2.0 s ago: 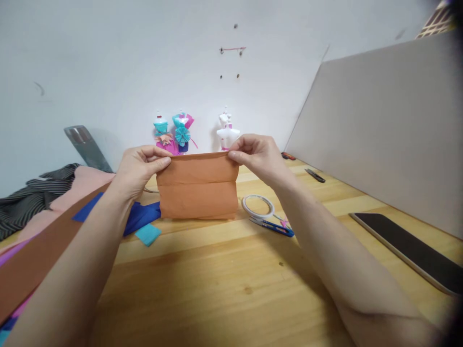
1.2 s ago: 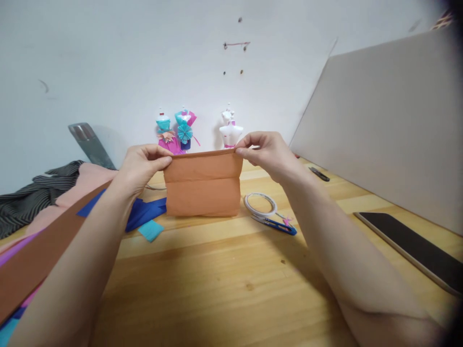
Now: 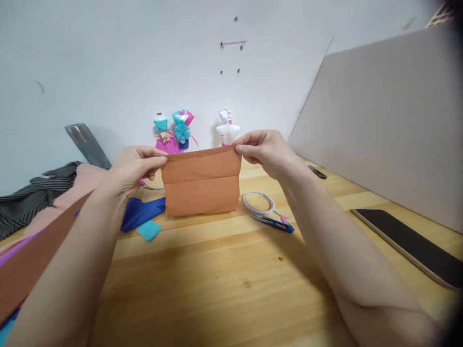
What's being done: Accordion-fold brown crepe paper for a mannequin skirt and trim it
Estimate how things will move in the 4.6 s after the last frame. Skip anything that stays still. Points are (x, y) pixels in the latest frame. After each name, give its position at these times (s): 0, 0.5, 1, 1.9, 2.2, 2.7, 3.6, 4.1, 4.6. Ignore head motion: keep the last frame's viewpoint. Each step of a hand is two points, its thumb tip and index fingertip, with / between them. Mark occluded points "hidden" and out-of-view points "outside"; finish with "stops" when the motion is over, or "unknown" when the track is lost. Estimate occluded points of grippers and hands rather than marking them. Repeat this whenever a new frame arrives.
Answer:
brown crepe paper sheet: (202, 181) (201, 182) (202, 180) (199, 173) (200, 173) stops
left hand: (169, 163)/(167, 160) (169, 162)/(165, 160) (169, 162)/(164, 160) (166, 151)/(163, 150) (167, 149)/(164, 147) (169, 148)/(167, 147) (169, 148)/(167, 145) (167, 146)/(168, 142) (165, 147)/(168, 144)
right hand: (235, 150)/(237, 148) (233, 152)/(239, 149) (235, 151)/(240, 150) (236, 147)/(243, 148) (237, 146)/(242, 146) (237, 144)/(243, 144) (237, 143)/(243, 143) (239, 142)/(240, 137) (239, 141)/(238, 137)

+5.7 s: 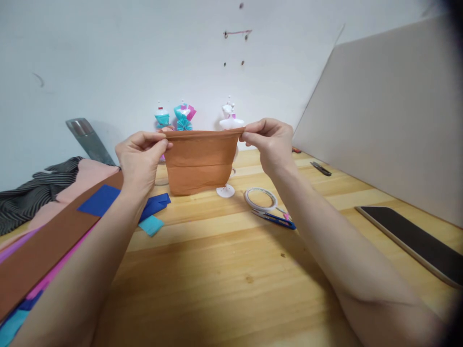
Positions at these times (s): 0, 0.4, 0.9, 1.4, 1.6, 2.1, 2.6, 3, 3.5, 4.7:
right hand: (243, 137)/(247, 136) (245, 133)/(249, 131) (246, 131)/(252, 130) (243, 130)/(243, 127) (244, 130)/(243, 126) (245, 129)/(246, 127) (245, 129)/(246, 128) (242, 129)/(244, 129) (243, 132)/(243, 131) (245, 138)/(252, 139)

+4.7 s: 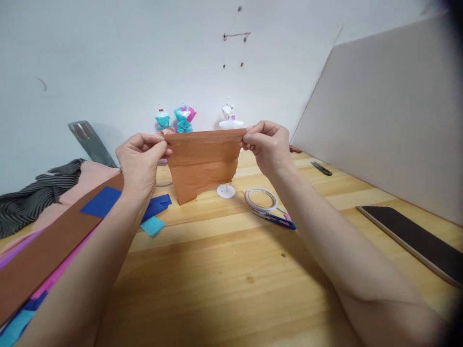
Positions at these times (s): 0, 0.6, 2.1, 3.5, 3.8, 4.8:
left hand: (165, 145)/(164, 142) (166, 145)/(165, 143) (169, 150)/(173, 147) (167, 144)/(168, 141) stops
right hand: (245, 140)/(252, 140) (246, 138)/(253, 138) (243, 138)/(243, 136) (245, 137)/(254, 137) (242, 140)/(253, 139) (246, 139)/(243, 131)

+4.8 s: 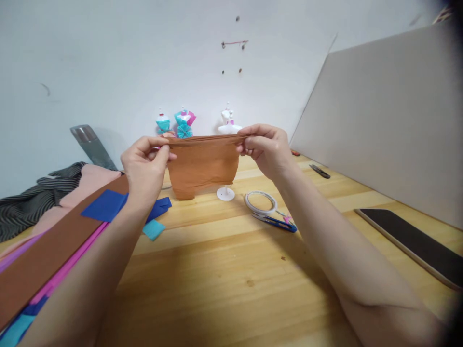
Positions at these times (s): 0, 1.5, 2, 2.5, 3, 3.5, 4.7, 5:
brown crepe paper sheet: (203, 163) (190, 178) (177, 171) (181, 161) (178, 192) (188, 218) (191, 221) (190, 221)
left hand: (170, 146)/(171, 146) (163, 150)/(163, 147) (145, 144)/(147, 141) (143, 137)/(142, 136) (143, 199)/(141, 197) (158, 239)/(157, 237) stops
right hand: (245, 144)/(242, 136) (228, 146)/(228, 154) (210, 178)/(217, 168) (218, 152)/(222, 148) (200, 181)/(203, 178) (217, 228)/(220, 222) (219, 236)/(221, 225) (220, 236)/(225, 232)

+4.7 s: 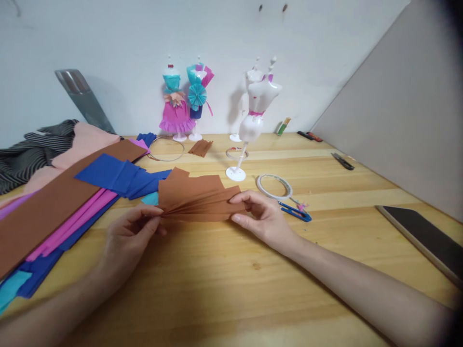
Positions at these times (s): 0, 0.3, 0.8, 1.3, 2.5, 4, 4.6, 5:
brown crepe paper sheet: (198, 198) (197, 197) (196, 197) (196, 198) (204, 152) (206, 160) stops
left hand: (161, 218)/(160, 215) (161, 216)/(160, 213) (156, 214)/(156, 196) (166, 226)/(167, 215) (176, 142)/(174, 140) (174, 153)/(167, 149) (168, 151)/(166, 143) (168, 149)/(167, 148)
right hand: (230, 217)/(232, 205) (230, 217)/(236, 213) (231, 212)/(234, 214) (232, 211)/(235, 214) (262, 135)/(264, 138) (263, 140)/(266, 136) (261, 142)/(258, 134) (261, 141)/(259, 141)

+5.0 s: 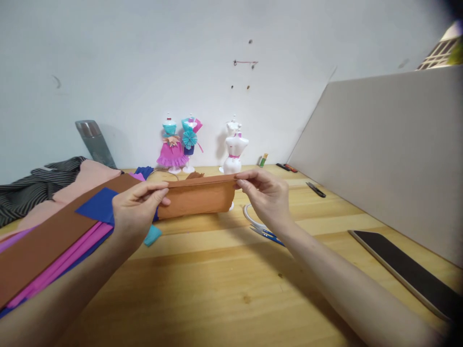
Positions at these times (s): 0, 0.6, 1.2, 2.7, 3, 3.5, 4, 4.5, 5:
left hand: (167, 187)/(166, 186) (167, 187)/(162, 185) (166, 187)/(163, 184) (164, 186)/(163, 179) (164, 188)/(163, 183) (171, 188)/(163, 188) (166, 186)/(159, 186) (166, 187)/(161, 186) (166, 185)/(161, 176)
right hand: (239, 181)/(237, 180) (240, 183)/(246, 185) (240, 183)/(246, 183) (240, 181)/(236, 174) (239, 181)/(233, 181) (236, 180)/(240, 183) (242, 182)/(248, 184) (243, 179)/(249, 180) (240, 181)/(241, 175)

